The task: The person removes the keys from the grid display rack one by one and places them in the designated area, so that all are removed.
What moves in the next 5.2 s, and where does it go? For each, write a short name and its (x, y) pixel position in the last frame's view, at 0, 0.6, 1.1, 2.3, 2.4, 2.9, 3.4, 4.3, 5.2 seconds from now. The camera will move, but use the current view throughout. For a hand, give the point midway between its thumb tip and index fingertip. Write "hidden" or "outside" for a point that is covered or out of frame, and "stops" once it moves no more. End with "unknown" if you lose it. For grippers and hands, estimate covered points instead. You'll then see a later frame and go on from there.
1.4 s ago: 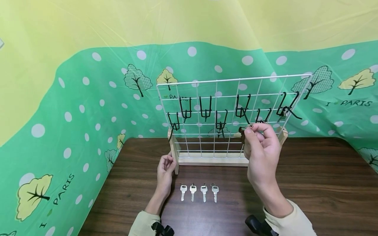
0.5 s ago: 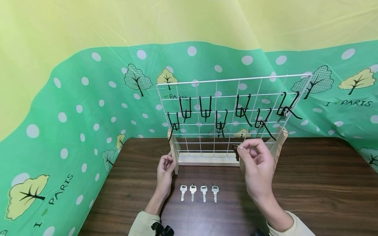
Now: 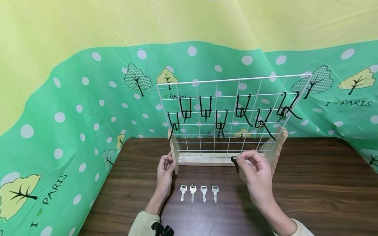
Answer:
silver key with ring: (236, 163) (236, 175) (235, 181) (227, 190) stops
right hand: (244, 160) (244, 170) (242, 177) (236, 188) (236, 188) (236, 188) (236, 189) (232, 193) (234, 190)

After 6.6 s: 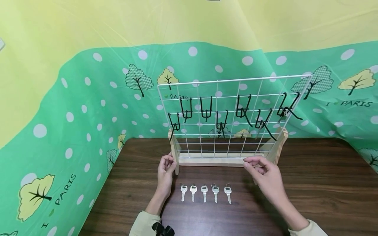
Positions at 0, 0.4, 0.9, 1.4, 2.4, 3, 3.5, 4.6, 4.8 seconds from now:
silver key with ring: (262, 127) (262, 127) (262, 127) (262, 127) (263, 134) (263, 135) (263, 138) (267, 145) (267, 146)
right hand: (251, 163) (259, 149) (265, 138) (265, 134) (267, 139) (269, 136) (270, 139) (275, 144) (275, 146)

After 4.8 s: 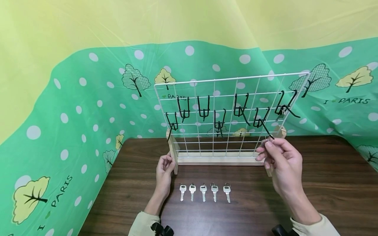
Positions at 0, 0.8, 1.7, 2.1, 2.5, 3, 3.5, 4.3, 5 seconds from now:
silver key with ring: (266, 144) (265, 148) (267, 148) (269, 148) (270, 153) (270, 160) (263, 168) (252, 177) (246, 181)
right hand: (273, 144) (274, 142) (276, 143) (277, 145) (279, 148) (279, 156) (270, 162) (260, 171) (253, 175)

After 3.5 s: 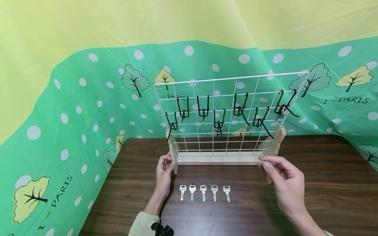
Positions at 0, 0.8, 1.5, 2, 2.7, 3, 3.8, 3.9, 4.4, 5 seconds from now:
silver key with ring: (262, 168) (252, 177) (246, 181) (241, 185) (240, 190) stops
right hand: (270, 162) (260, 171) (253, 175) (248, 180) (246, 185) (243, 188) (244, 188) stops

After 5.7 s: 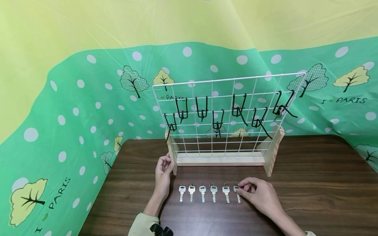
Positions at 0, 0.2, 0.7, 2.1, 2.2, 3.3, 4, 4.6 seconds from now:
right hand: (244, 190) (245, 190) (247, 189) (270, 158) (271, 156) (289, 120) (284, 114) (290, 112)

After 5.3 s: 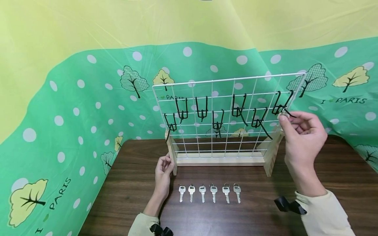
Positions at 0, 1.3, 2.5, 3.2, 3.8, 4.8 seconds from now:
silver key with ring: (282, 119) (284, 126) (289, 127) (291, 132) (290, 144) (270, 169)
right hand: (292, 115) (294, 117) (300, 121) (301, 125) (299, 138) (277, 164)

